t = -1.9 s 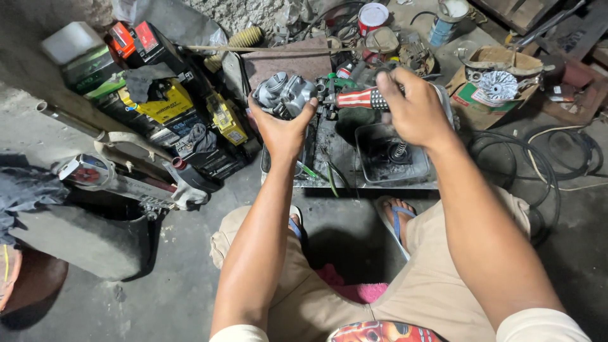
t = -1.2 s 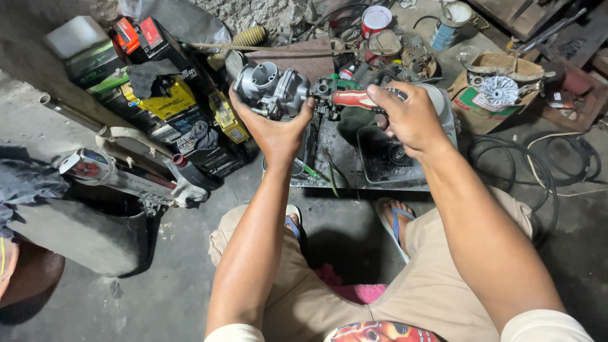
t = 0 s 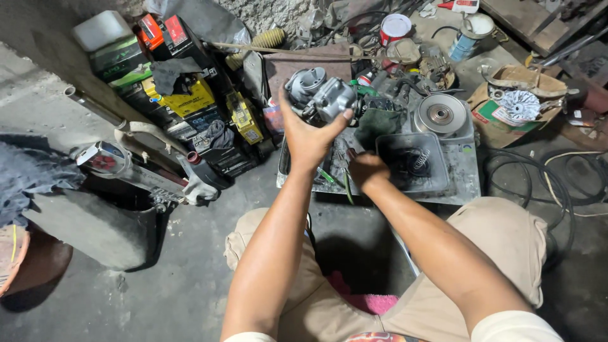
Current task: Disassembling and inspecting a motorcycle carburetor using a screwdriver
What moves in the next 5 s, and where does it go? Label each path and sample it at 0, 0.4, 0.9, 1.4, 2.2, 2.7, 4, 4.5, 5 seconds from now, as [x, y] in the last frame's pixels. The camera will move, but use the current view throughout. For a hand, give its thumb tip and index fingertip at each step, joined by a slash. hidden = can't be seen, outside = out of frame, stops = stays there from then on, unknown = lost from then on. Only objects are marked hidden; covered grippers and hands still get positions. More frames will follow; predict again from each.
silver metal carburetor: [320, 96] [330, 99] [347, 105] [355, 102] [349, 109] [352, 108] [348, 109] stops
red and white handled screwdriver: [352, 155] [349, 159] [361, 165] stops
left hand: [351, 117]/[289, 83] [364, 128]/[295, 78] [369, 140]/[319, 74] [377, 143]/[319, 72] [326, 95]/[352, 102] [336, 92]/[355, 102] [319, 90]/[347, 99] stops
right hand: [358, 159]/[370, 160] [356, 167]/[363, 164] [355, 128]/[362, 108] [358, 126]/[367, 111] [373, 139]/[376, 95] [409, 113]/[417, 109] [409, 164]/[414, 165] [404, 158]/[404, 163] [405, 158]/[405, 163]

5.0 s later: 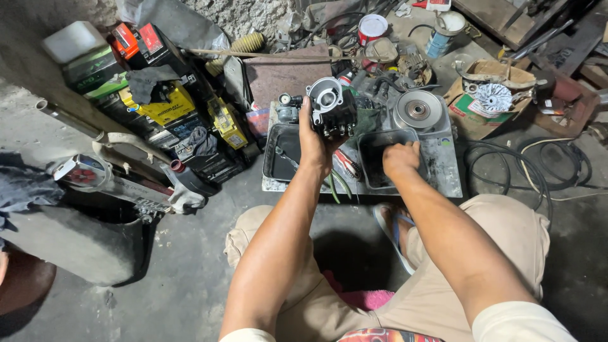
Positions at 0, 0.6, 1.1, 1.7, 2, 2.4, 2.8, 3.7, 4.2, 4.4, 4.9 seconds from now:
silver metal carburetor: [332, 107] [331, 107] [330, 107] [330, 108] [336, 107] [347, 109] [353, 111] stops
black diaphragm slide: hidden hidden hidden [377, 126] [399, 81] [396, 77] [379, 82] [363, 86] stops
left hand: [303, 89]/[330, 96] [302, 87]/[329, 95] [301, 89]/[329, 96] [297, 92]/[320, 97] [308, 104]/[329, 101] [319, 105]/[336, 102] [326, 106]/[340, 105] stops
right hand: [392, 153]/[392, 158] [379, 163]/[382, 161] [379, 157]/[380, 158] [377, 125]/[382, 126] [415, 74]/[415, 67] [416, 70]/[414, 67] [398, 76]/[395, 74] [369, 98]/[367, 70] [360, 108]/[363, 89] [357, 107]/[366, 93] [358, 106]/[367, 91]

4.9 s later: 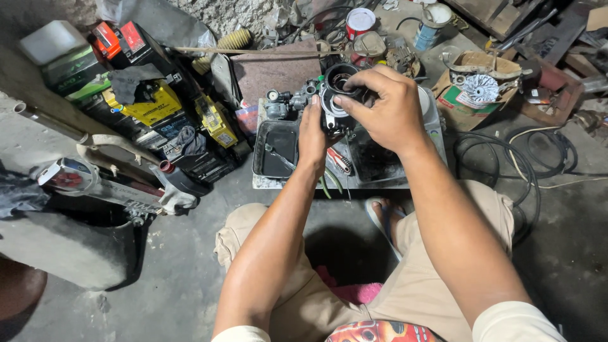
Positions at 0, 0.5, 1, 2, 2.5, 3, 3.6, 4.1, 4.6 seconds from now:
silver metal carburetor: [335, 108] [335, 109] [335, 110] [328, 95] [324, 89] [337, 102] [351, 116] stops
black diaphragm slide: [342, 81] [343, 81] [340, 87] [311, 73] [314, 59] [341, 75] [356, 85] [354, 83] [355, 79]
left hand: [313, 103]/[329, 101] [314, 102]/[327, 100] [314, 95]/[319, 97] [291, 97]/[321, 88] [316, 112]/[316, 106] [335, 127]/[331, 108] [343, 129]/[340, 110] stops
right hand: [341, 101]/[350, 86] [347, 102]/[350, 87] [344, 108]/[342, 95] [339, 110]/[346, 76] [332, 106]/[346, 78] [376, 75]/[372, 56] [371, 91]/[370, 89] [366, 88]/[369, 92] [369, 82]/[364, 82]

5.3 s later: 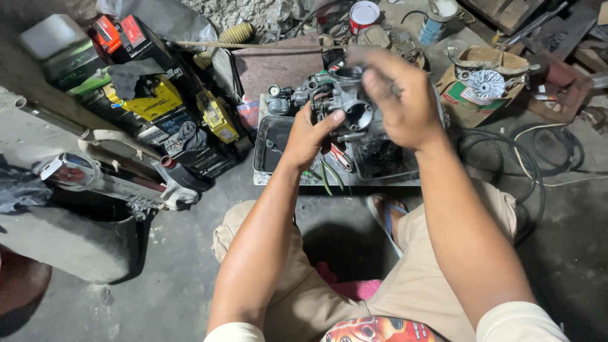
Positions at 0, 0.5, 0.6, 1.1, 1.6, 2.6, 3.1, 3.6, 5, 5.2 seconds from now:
silver metal carburetor: [346, 103] [314, 87] [312, 87] [312, 87] [314, 88] [311, 88] [311, 85] [319, 85] [330, 92] [326, 95]
black diaphragm slide: [348, 72] [307, 62] [305, 61] [307, 58] [311, 62] [308, 62] [308, 60] [320, 62] [340, 75] hidden
round black carburetor cap: hidden hidden hidden hidden hidden hidden [373, 100] [400, 61] [379, 44] [361, 56]
metal coil spring: hidden hidden hidden hidden hidden hidden hidden [394, 44] [342, 74] hidden
left hand: [339, 116]/[338, 98] [304, 97]/[300, 92] [301, 96]/[298, 90] [304, 98]/[296, 88] [309, 103]/[297, 91] [306, 103]/[294, 91] [309, 100]/[294, 88] [318, 101]/[305, 85] [341, 114]/[314, 76] [343, 114]/[315, 77]
right hand: [365, 78]/[351, 58] [381, 141]/[388, 133] [378, 148]/[384, 141] [379, 139]/[398, 119] [374, 142]/[387, 142] [374, 156]/[383, 147] [367, 113]/[379, 84] [382, 79]/[418, 44] [359, 73]/[377, 19] [341, 79]/[353, 29]

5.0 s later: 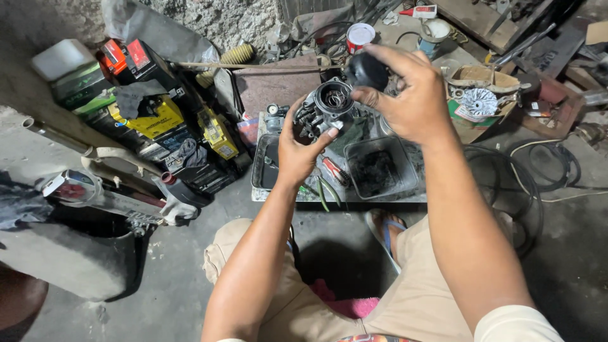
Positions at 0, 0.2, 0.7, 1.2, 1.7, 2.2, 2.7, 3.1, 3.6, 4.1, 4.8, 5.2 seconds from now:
silver metal carburetor: [323, 114] [319, 116] [313, 116] [316, 111] [315, 110] [319, 113] [313, 113] [312, 111] [318, 111] [318, 112] [308, 118] [302, 118]
round black carburetor cap: [368, 71] [352, 82] [333, 94] [342, 93] [348, 84] [339, 92] [329, 95] [327, 94] [339, 100] [338, 100] [318, 110] [318, 113]
left hand: [334, 135]/[309, 98] [336, 135]/[309, 99] [337, 131]/[299, 97] [337, 127]/[296, 92] [331, 133]/[302, 94] [335, 136]/[307, 96] [331, 134]/[303, 95] [331, 130]/[299, 94] [334, 132]/[302, 92] [333, 133]/[300, 91] [310, 111]/[292, 105] [317, 115]/[290, 108]
right hand: [349, 98]/[366, 49] [333, 103]/[344, 57] [323, 114]/[324, 77] [335, 116]/[339, 73] [350, 110]/[339, 63] [329, 115]/[322, 84] [337, 109]/[325, 76] [324, 121]/[320, 80] [333, 133]/[332, 83] [332, 131]/[332, 84] [314, 139]/[312, 98] [314, 140]/[315, 92]

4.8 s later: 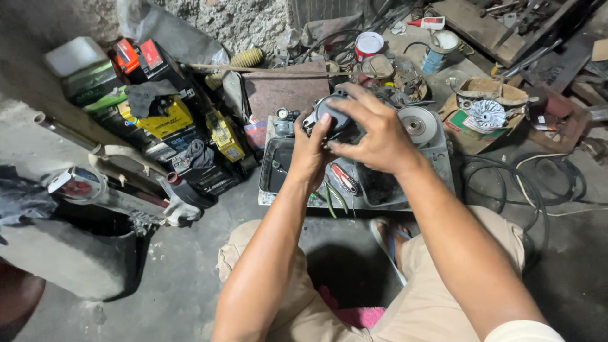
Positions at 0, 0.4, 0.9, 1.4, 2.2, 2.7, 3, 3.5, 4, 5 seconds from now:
silver metal carburetor: [325, 122] [319, 121] [319, 121] [311, 120] [314, 119] [310, 115] stops
round black carburetor cap: [334, 114] [335, 117] [332, 116] [324, 115] [326, 126] stops
left hand: [328, 115]/[307, 108] [334, 119]/[305, 111] [327, 123]/[296, 108] [326, 117]/[289, 112] [327, 133]/[282, 102] [320, 127]/[279, 102] [320, 126]/[280, 103] [321, 126]/[281, 104] [320, 127]/[281, 104] [326, 128]/[279, 106]
right hand: [331, 143]/[331, 102] [331, 144]/[335, 97] [361, 111]/[361, 83] [369, 199]/[378, 185] [371, 173]/[375, 167] [373, 181]/[376, 168] [371, 177]/[379, 168] [373, 176]/[383, 167] [376, 176]/[374, 168] [365, 133]/[366, 135]

